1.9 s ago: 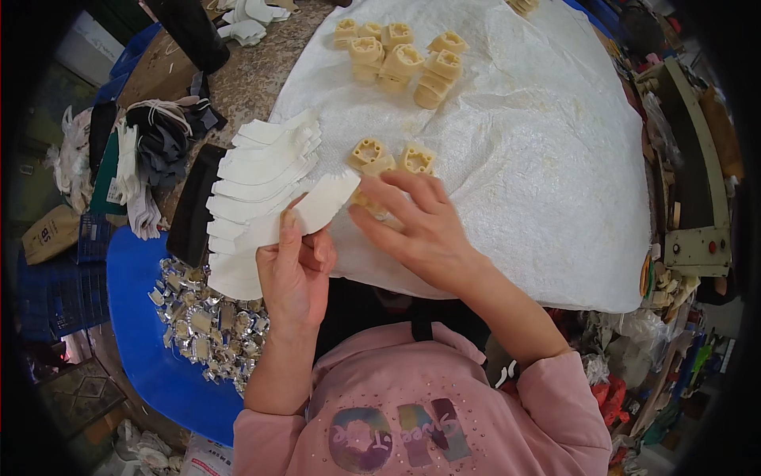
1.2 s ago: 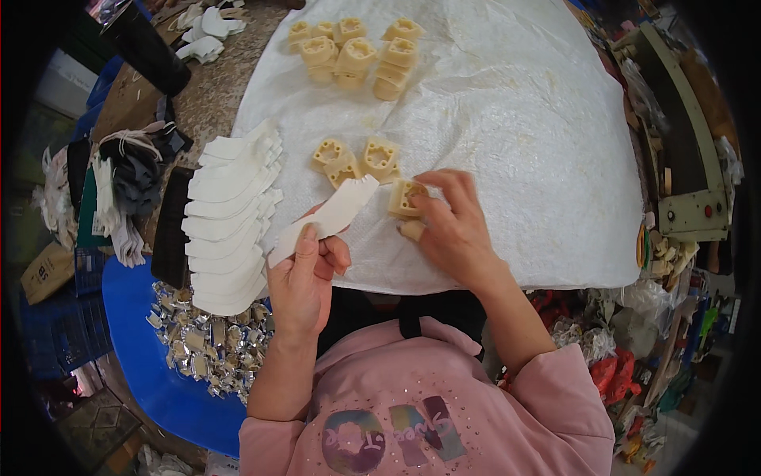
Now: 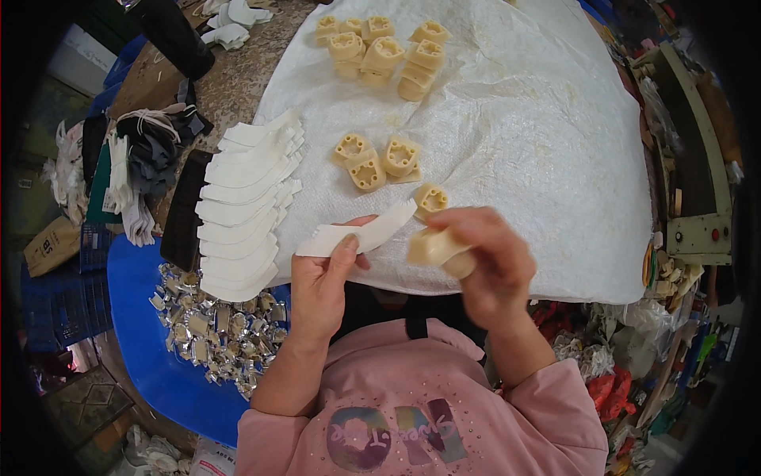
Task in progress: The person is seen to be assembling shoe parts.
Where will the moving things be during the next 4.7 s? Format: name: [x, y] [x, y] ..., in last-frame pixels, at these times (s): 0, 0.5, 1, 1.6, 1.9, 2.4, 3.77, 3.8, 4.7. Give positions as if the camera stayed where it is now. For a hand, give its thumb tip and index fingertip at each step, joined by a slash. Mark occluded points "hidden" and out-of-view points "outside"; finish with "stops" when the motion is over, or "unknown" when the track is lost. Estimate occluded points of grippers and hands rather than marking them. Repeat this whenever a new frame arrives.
white and silver cover strip: [357, 236] [355, 249] [364, 246] [375, 248] [379, 242] [387, 272] [388, 255] [386, 254] [378, 256]
beige plastic shoe heel: [435, 246] [389, 269] [395, 257] [391, 246] [391, 244] hidden [393, 256] [393, 256] [395, 268]
left hand: [352, 237]/[368, 220] [352, 250]/[383, 229] [341, 256]/[372, 218] [365, 253]/[369, 240] [367, 266]/[371, 236] [396, 272]/[381, 268] [381, 272]/[383, 270] [377, 270]/[380, 267] [380, 261]/[374, 253]
right hand: [439, 256]/[448, 232] [404, 263]/[399, 255] [408, 245]/[408, 241] [417, 273]/[400, 261] [410, 259]/[402, 248] [414, 284]/[397, 275] [417, 265]/[394, 252] [413, 266]/[393, 252] [406, 254]/[392, 235]

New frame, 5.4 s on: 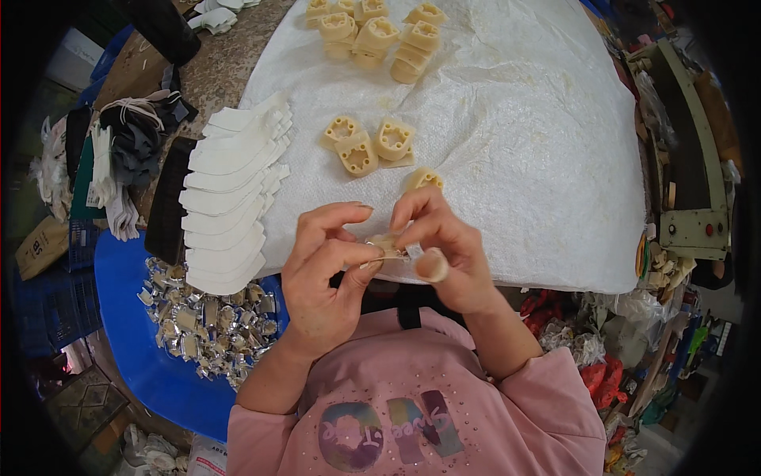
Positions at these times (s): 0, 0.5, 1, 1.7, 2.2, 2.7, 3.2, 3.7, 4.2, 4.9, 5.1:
white and silver cover strip: [388, 253] [370, 253] [367, 253] [363, 253] [364, 229] [365, 281] [381, 278] [376, 271] [218, 250] hidden hidden
beige plastic shoe heel: [386, 248] [381, 262] [392, 287] [367, 258] [363, 240] [372, 261] [372, 259] [368, 249] [214, 263] hidden hidden
left hand: [384, 256]/[371, 246] [371, 267]/[378, 207] [372, 278]/[383, 216] [357, 258]/[349, 203] [392, 305]/[338, 189] [370, 273]/[371, 229] [388, 263]/[356, 239] [387, 243]/[347, 231] [234, 263]/[196, 250] [269, 216]/[255, 182] [287, 209]/[279, 175]
right hand: [395, 264]/[395, 244] [383, 283]/[382, 227] [378, 254]/[365, 249] [378, 266]/[356, 226] [370, 255]/[373, 227] [391, 235]/[385, 246] [392, 233]/[370, 234] [380, 226]/[363, 218] [323, 179]/[305, 154] [285, 125]/[275, 125] [290, 123]/[279, 125]

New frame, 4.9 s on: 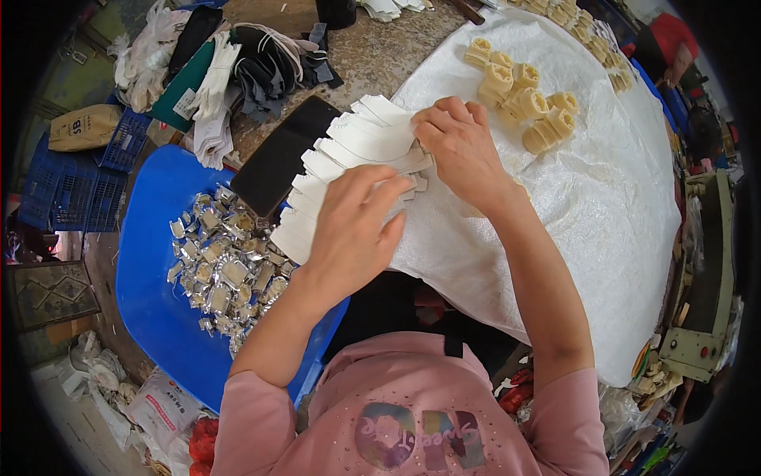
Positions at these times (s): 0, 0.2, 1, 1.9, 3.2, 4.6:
beige plastic shoe heel: [534, 247] [534, 247] [534, 247] [529, 234] [498, 280] [484, 287]
white and silver cover strip: [375, 140] [377, 142] [464, 158] [433, 234] [458, 264] [466, 286]
left hand: [392, 215]/[399, 181] [404, 215]/[416, 184] [449, 240]/[436, 180] [424, 233]/[451, 219] [467, 275]/[480, 250] [479, 284]/[473, 277]
right hand: [433, 143]/[423, 137] [435, 142]/[424, 138] [530, 180]/[532, 159] [527, 261]/[529, 225] [486, 277]/[506, 270] [478, 304]/[480, 293]

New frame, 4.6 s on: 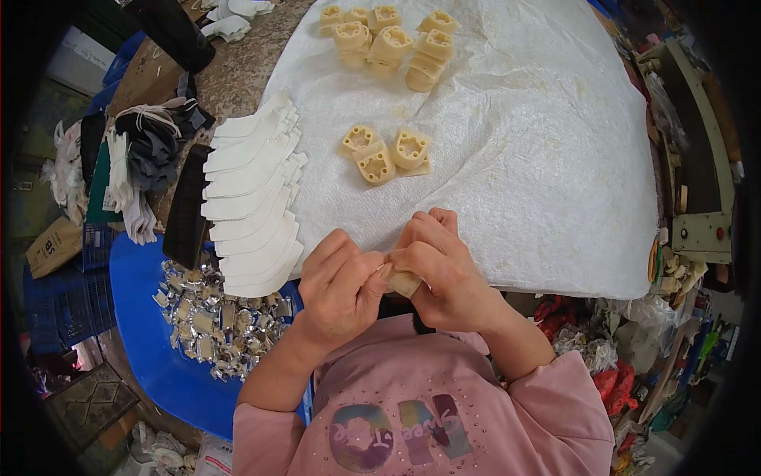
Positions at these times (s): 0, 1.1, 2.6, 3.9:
beige plastic shoe heel: [391, 264] [403, 259] [400, 261] [395, 282]
left hand: [390, 260]/[380, 256] [387, 278]/[387, 277] [390, 258]/[385, 248] [382, 272]/[389, 221]
right hand: [410, 278]/[397, 269] [432, 257]/[406, 248] [406, 259]/[401, 245] [396, 270]/[380, 237]

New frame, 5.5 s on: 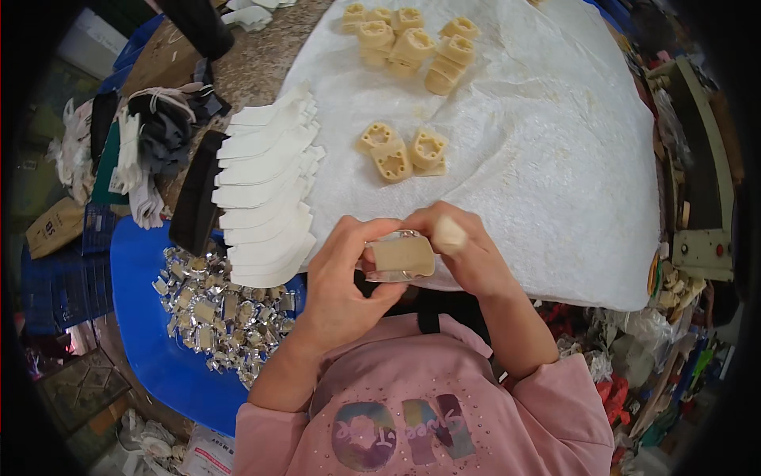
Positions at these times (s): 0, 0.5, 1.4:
beige plastic shoe heel: [402, 256] [402, 258] [385, 248]
white and silver cover strip: [392, 275] [400, 242] [392, 264]
left hand: [402, 274]/[396, 224] [404, 269]/[395, 229] [401, 249]/[364, 231]
right hand: [426, 229]/[411, 229] [418, 237]/[404, 235] [402, 236]/[382, 213]

